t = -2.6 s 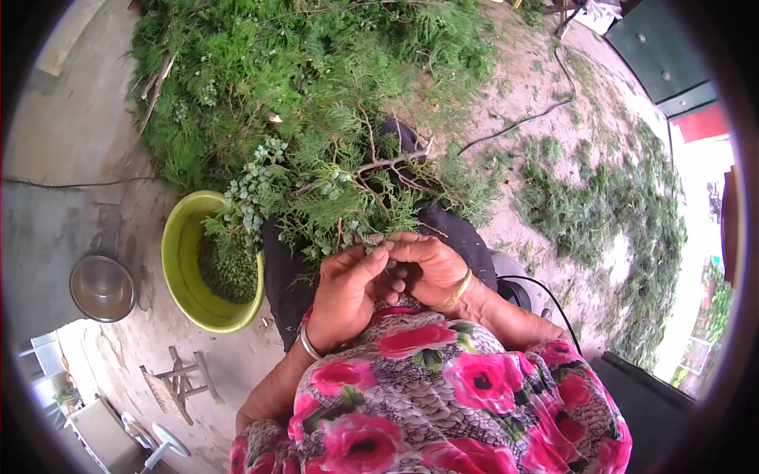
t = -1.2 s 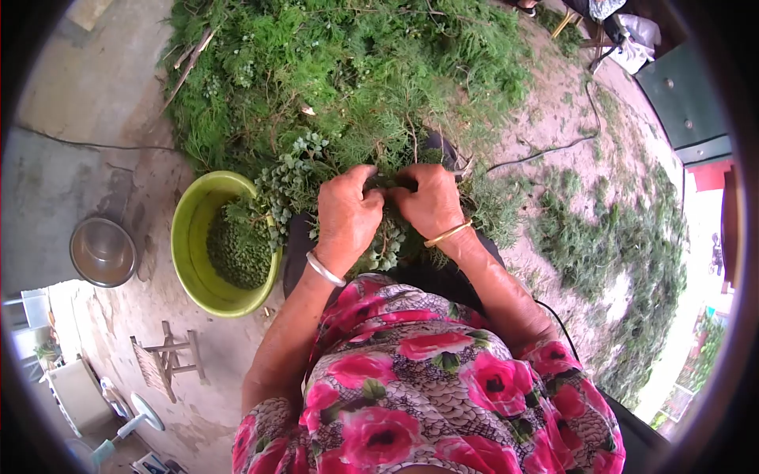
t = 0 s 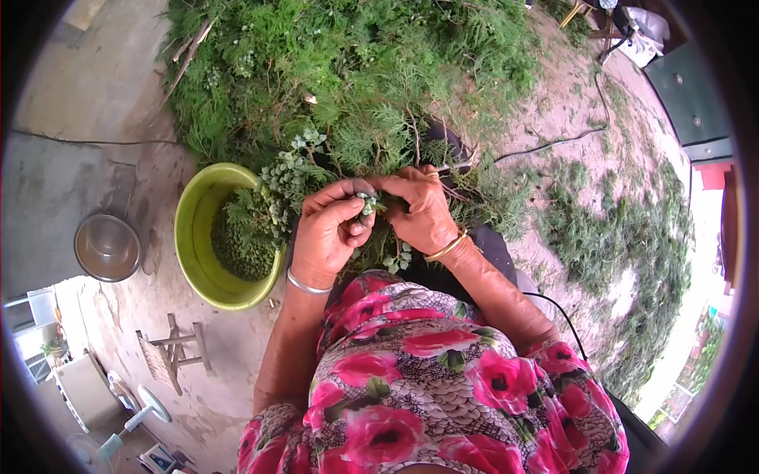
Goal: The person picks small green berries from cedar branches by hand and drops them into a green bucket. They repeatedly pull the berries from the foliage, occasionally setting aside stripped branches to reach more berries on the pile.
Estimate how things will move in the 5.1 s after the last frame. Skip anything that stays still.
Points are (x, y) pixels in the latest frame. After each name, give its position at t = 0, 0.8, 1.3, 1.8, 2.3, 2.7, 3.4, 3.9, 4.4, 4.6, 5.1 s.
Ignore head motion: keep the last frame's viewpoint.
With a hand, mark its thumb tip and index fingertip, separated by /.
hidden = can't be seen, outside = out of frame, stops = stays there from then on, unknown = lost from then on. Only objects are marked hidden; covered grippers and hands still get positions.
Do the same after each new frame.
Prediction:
cedar branch with berries: (365, 172) (361, 172) (362, 175) (361, 177) (365, 172) (367, 174) (361, 175) (352, 179) (350, 193) stops
handful of green berries: (368, 205) (364, 211) (377, 224) (406, 260) hidden hidden (375, 223) (352, 234) hidden hidden hidden
left hand: (361, 201)/(369, 190) (349, 199)/(366, 199) (369, 216)/(382, 206) (398, 245)/(416, 248) (377, 196)/(373, 183) (378, 208)/(379, 197) (361, 199)/(386, 201) (311, 209)/(363, 199) (236, 241)/(219, 224) (349, 273)/(351, 254) (381, 236)/(399, 231)
right hand: (390, 207)/(373, 187) (380, 207)/(360, 186) (376, 215)/(359, 194) (380, 204)/(367, 190) (388, 198)/(380, 185) (387, 198)/(384, 186) (378, 218)/(363, 193) (414, 189)/(407, 169) (391, 222)/(404, 209) (381, 217)/(402, 210) (402, 209)/(399, 210)

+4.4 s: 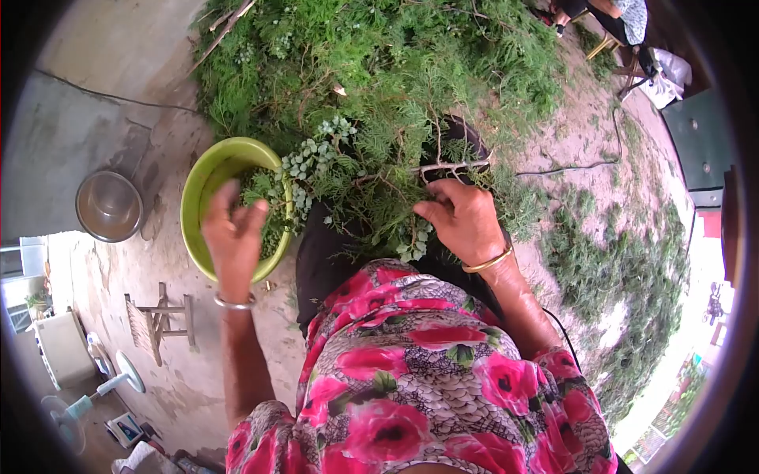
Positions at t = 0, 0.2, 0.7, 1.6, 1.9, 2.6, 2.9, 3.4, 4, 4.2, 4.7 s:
cedar branch with berries: (385, 173) (385, 174) (387, 173) (426, 165) stops
small sprig of green berries: (415, 241) (413, 242) (409, 246) (445, 211) (445, 211) (433, 223) (435, 227) (434, 228) (434, 219) (437, 227) (431, 221)
left hand: (260, 205)/(245, 185) (374, 250)/(378, 232) (409, 219)/(425, 218) (437, 195)/(445, 190) (429, 193)/(438, 192) (422, 187)/(444, 191) (425, 192)/(446, 196) (420, 191)/(442, 193) stops
right hand: (418, 208)/(431, 198) (408, 202)/(428, 199) (431, 196)/(428, 198) (448, 222)/(462, 202) (450, 224)/(461, 206) (462, 217)/(459, 214) (449, 222)/(455, 221) (458, 225)/(465, 226) (442, 236)/(450, 235) (455, 240)/(456, 241) (456, 221)/(450, 223)

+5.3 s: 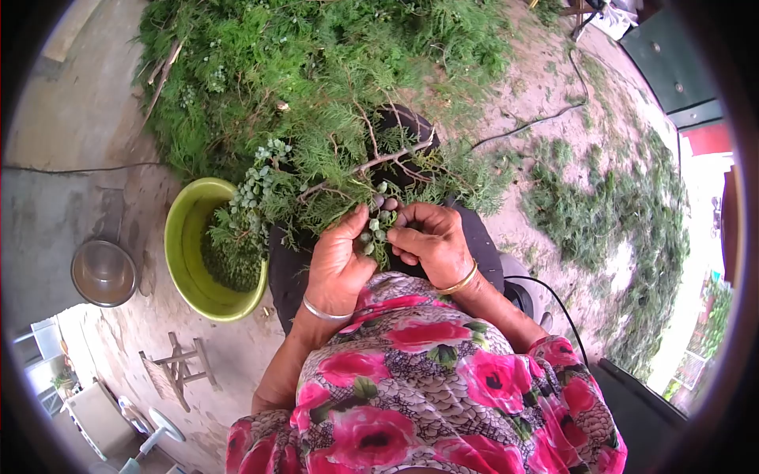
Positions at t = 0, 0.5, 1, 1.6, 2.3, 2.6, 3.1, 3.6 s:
small sprig of green berries: (375, 236) (363, 241) (366, 245) (365, 246) (369, 250) (372, 247) (370, 252) (366, 248)
handful of green berries: hidden hidden hidden (426, 227) (428, 214) (429, 209) hidden hidden
left hand: (358, 204)/(373, 198) (348, 210)/(364, 204) (353, 214)/(363, 207) (350, 211)/(368, 207) (366, 212)/(371, 216) stops
right hand: (394, 231)/(397, 234) (408, 212)/(405, 219) (384, 233)/(380, 227) (420, 202)/(414, 206) (392, 203)/(389, 205) (423, 187)/(414, 195) (396, 189)/(394, 191) (384, 225)/(386, 219)

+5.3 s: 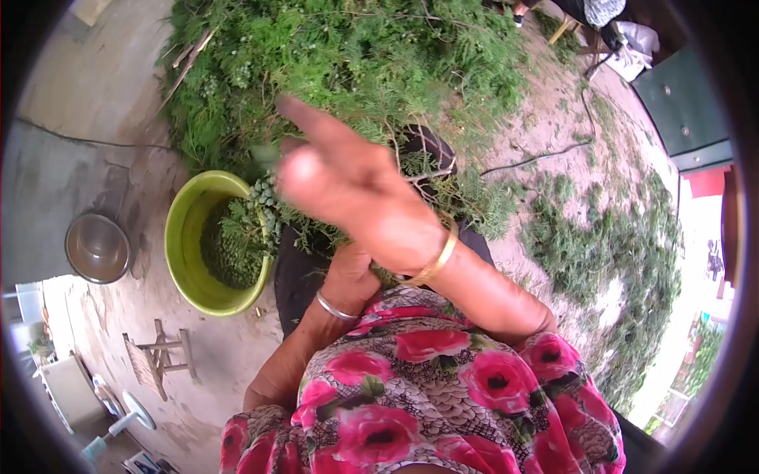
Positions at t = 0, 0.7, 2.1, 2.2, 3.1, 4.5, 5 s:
cedar branch with berries: (362, 178) (367, 186) (372, 184) (373, 184) (383, 182) (390, 183) (395, 180)
left hand: (401, 252)/(402, 231) (366, 227)/(377, 222) (359, 232)/(369, 231) (363, 233)/(373, 232) (425, 230)/(421, 225) (424, 232)/(406, 232) (423, 227)/(413, 223)
right hand: (319, 150)/(311, 123) (442, 238)/(435, 232) (462, 237)/(461, 232) (466, 243)/(468, 245) (523, 203)/(516, 199) (496, 236)/(488, 229) (464, 264)/(455, 227)

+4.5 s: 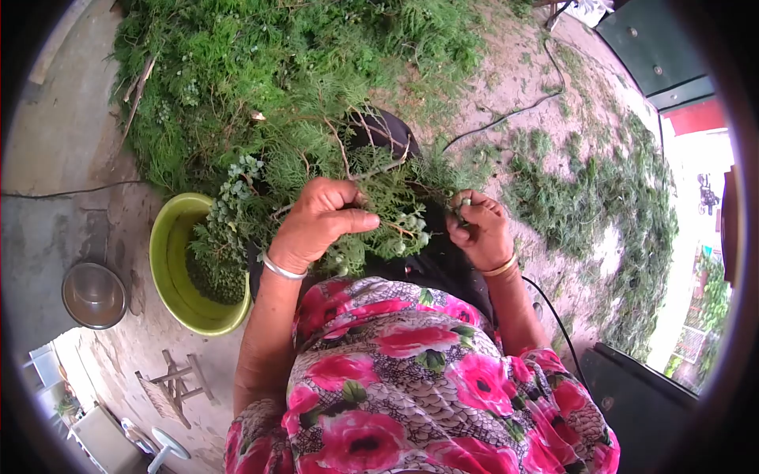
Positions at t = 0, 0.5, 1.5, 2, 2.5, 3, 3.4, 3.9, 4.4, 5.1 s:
cedar branch with berries: (332, 178) (336, 173) (334, 172) (339, 169) (334, 172) (332, 179) (332, 179) (281, 205) (293, 199) (290, 201)
handful of green berries: (461, 211) (470, 213) (487, 217) (431, 210) (416, 252) (456, 202) (179, 206) hidden hidden hidden
left hand: (378, 223)/(358, 226) (377, 217)/(365, 215) (376, 207)/(364, 207) (381, 189)/(380, 188) (384, 182)/(380, 188) (329, 203)/(333, 185) (295, 285)/(299, 273) (313, 263)/(312, 262) (334, 239)/(334, 231) (335, 233)/(333, 238)
right hand: (463, 211)/(453, 205) (425, 251)/(413, 209) (486, 218)/(484, 212) (429, 213)/(424, 206) (418, 234)/(420, 243) (480, 175)/(448, 173) (199, 146)/(188, 139) (356, 232)/(360, 229) (336, 256)/(353, 227) (352, 231)/(347, 225)

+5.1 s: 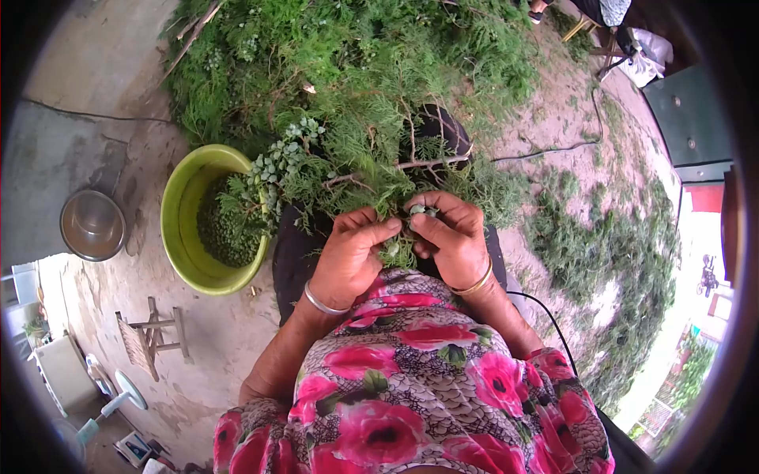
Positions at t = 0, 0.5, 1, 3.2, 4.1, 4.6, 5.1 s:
cedar branch with berries: (364, 172) (365, 171) (344, 177) (352, 172) (344, 172) stops
left hand: (396, 216)/(395, 220) (402, 228)/(400, 239) (400, 250)/(383, 248) (287, 235)/(280, 219) (294, 234)/(296, 231) (340, 255)/(317, 225) (324, 251)/(324, 239)
right hand: (417, 217)/(411, 211) (411, 235)/(414, 231) (389, 230)/(392, 233) (345, 220)/(351, 202) (334, 222)/(322, 210) (339, 235)/(329, 219) (332, 220)/(330, 220)

